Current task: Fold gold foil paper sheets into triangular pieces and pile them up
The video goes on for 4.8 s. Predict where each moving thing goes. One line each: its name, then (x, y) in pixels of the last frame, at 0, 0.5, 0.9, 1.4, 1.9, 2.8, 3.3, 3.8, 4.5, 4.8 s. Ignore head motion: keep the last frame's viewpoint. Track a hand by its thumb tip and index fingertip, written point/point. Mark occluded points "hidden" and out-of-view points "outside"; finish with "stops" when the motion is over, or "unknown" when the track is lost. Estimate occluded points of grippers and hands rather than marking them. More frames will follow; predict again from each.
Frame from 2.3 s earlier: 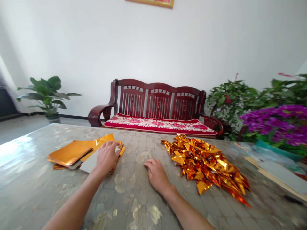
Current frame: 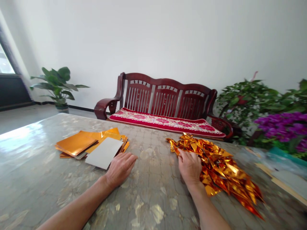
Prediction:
gold foil sheet with grey back: (105, 153) (105, 153) (105, 153) (110, 153) (111, 152) (111, 151) (111, 151) (116, 150) (111, 148) (116, 146)
left hand: (135, 160)/(137, 160) (133, 157)/(135, 157) (112, 145)/(111, 141) (107, 147)/(104, 149) (106, 145)/(103, 150) (107, 146)/(106, 151) (115, 153)/(108, 148) (120, 149)/(118, 154) (117, 153)/(115, 157) (123, 151)/(124, 153)
right hand: (181, 155)/(179, 150) (180, 158)/(176, 152) (158, 167)/(155, 168) (158, 168)/(153, 168) (157, 168)/(153, 168) (158, 167)/(153, 168) stops

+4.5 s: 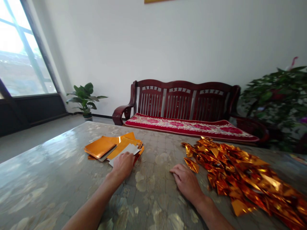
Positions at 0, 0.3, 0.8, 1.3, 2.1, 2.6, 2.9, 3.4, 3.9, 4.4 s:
gold foil sheet with grey back: (129, 152) (133, 150) (166, 171) (165, 162) (169, 160) (171, 162) (171, 164) (170, 162) (170, 160) (166, 161)
second gold foil sheet with grey back: (113, 162) (116, 159) (127, 158) (125, 158) (128, 158) stops
left hand: (134, 157)/(132, 161) (139, 155)/(140, 158) (155, 175)/(161, 177) (145, 164)/(147, 158) (158, 179)/(165, 172) (157, 188)/(165, 181) (155, 186)/(165, 178) (156, 186)/(165, 179) (158, 181)/(166, 177) (160, 179)/(164, 181)
right hand: (175, 172)/(170, 173) (175, 172)/(170, 173) (184, 172)/(176, 161) (176, 172)/(170, 168) (173, 169)/(173, 173) (174, 172)/(173, 176) (169, 177)/(171, 175) (171, 174)/(171, 177) (171, 173)/(171, 175) (167, 179)/(165, 174)

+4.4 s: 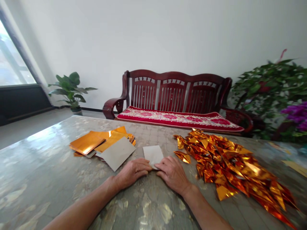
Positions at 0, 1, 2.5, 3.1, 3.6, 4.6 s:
left hand: (150, 172)/(154, 173) (149, 164)/(147, 169) (148, 165)/(144, 169) (148, 165)/(144, 168) (152, 172)/(158, 170) (145, 177)/(147, 176)
right hand: (157, 171)/(155, 167) (164, 166)/(164, 170) (164, 166)/(165, 169) (165, 166)/(164, 163) (165, 165)/(164, 163) (175, 166)/(171, 170)

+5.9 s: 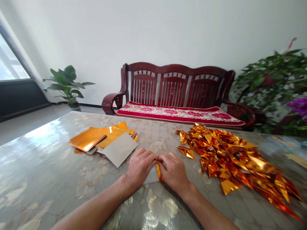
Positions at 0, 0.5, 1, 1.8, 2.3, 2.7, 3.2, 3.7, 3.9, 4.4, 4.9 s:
gold foil sheet with grey back: (154, 171) (160, 157) (160, 153) (158, 154) stops
left hand: (158, 160)/(158, 157) (152, 156)/(156, 156) (153, 160)/(156, 159) (151, 157)/(152, 157) (152, 156)/(152, 154) (151, 156)/(151, 154) (151, 157)/(151, 155) (151, 158)/(151, 156) (151, 158)/(151, 157) (156, 163)/(159, 163) (152, 170)/(157, 162)
right hand: (159, 161)/(159, 162) (170, 158)/(166, 157) (167, 161)/(162, 161) (165, 158)/(163, 160) (166, 158)/(164, 160) (166, 158)/(164, 159) (165, 158)/(164, 159) (165, 159)/(164, 159) (165, 159)/(164, 159) (165, 158)/(165, 158) (165, 166)/(161, 165)

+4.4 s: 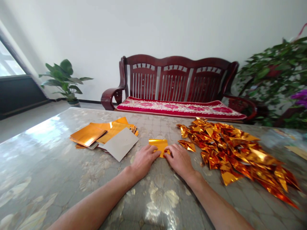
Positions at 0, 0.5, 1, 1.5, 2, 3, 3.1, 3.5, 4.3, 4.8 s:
left hand: (157, 157)/(161, 156) (153, 163)/(158, 156) (151, 157)/(151, 160) (150, 156)/(145, 151) (150, 153)/(149, 148) (155, 152)/(153, 154) (156, 153)/(153, 155) (156, 154)/(154, 156) (153, 150)/(154, 151) (152, 150)/(152, 147)
right hand: (166, 152)/(166, 151) (166, 159)/(162, 159) (169, 162)/(166, 163) (169, 162)/(167, 165) (168, 162)/(166, 164) (167, 154)/(164, 151) (165, 155)/(163, 149) (165, 156)/(164, 157) (168, 152)/(165, 152) (167, 152)/(166, 153)

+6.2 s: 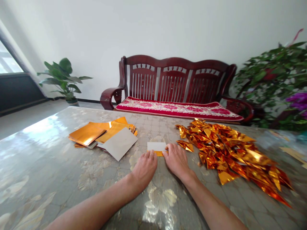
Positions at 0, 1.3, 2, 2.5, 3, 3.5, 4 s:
gold foil sheet with grey back: (157, 148) (153, 163) (153, 164) (154, 165) (156, 159) (157, 157) (157, 156)
left hand: (152, 161)/(155, 157) (152, 151)/(158, 144) (149, 157)/(157, 143) (147, 156)/(157, 142) (154, 156)/(161, 153) (155, 165)/(155, 158) (151, 163)/(153, 160)
right hand: (164, 151)/(166, 149) (162, 158)/(155, 158) (161, 159)/(155, 158) (160, 159)/(157, 161) (163, 157)/(158, 156) (163, 159)/(160, 158) (163, 158)/(161, 158)

